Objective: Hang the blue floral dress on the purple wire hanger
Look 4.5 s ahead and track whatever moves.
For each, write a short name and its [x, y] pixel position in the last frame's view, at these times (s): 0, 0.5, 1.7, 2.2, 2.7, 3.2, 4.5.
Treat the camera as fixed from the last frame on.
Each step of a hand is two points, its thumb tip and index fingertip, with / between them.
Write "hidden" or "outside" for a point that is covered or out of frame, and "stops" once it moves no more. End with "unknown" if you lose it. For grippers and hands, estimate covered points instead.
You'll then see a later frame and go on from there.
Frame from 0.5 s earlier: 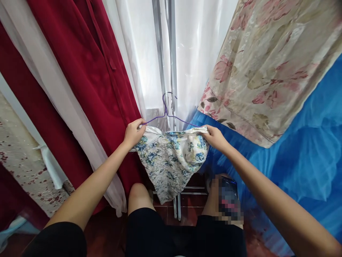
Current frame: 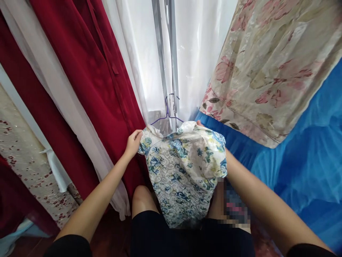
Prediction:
blue floral dress: [182, 171] [177, 171] hidden hidden [178, 162] [174, 159] [184, 160]
purple wire hanger: [170, 124] [170, 124] hidden hidden [180, 127] stops
left hand: [142, 134]/[143, 134] [135, 142]/[137, 144] unknown
right hand: [201, 121]/[195, 124] [216, 130]/[202, 133] [219, 249]/[204, 250] [215, 225]/[205, 233] [193, 190]/[190, 200] [185, 166]/[185, 176] [192, 171]/[194, 181]

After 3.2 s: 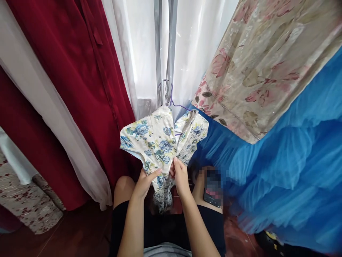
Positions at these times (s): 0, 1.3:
blue floral dress: [163, 150] [173, 152]
left hand: [162, 169]/[159, 161] [179, 171]/[181, 171]
right hand: [174, 157]/[174, 168] [181, 163]/[182, 172]

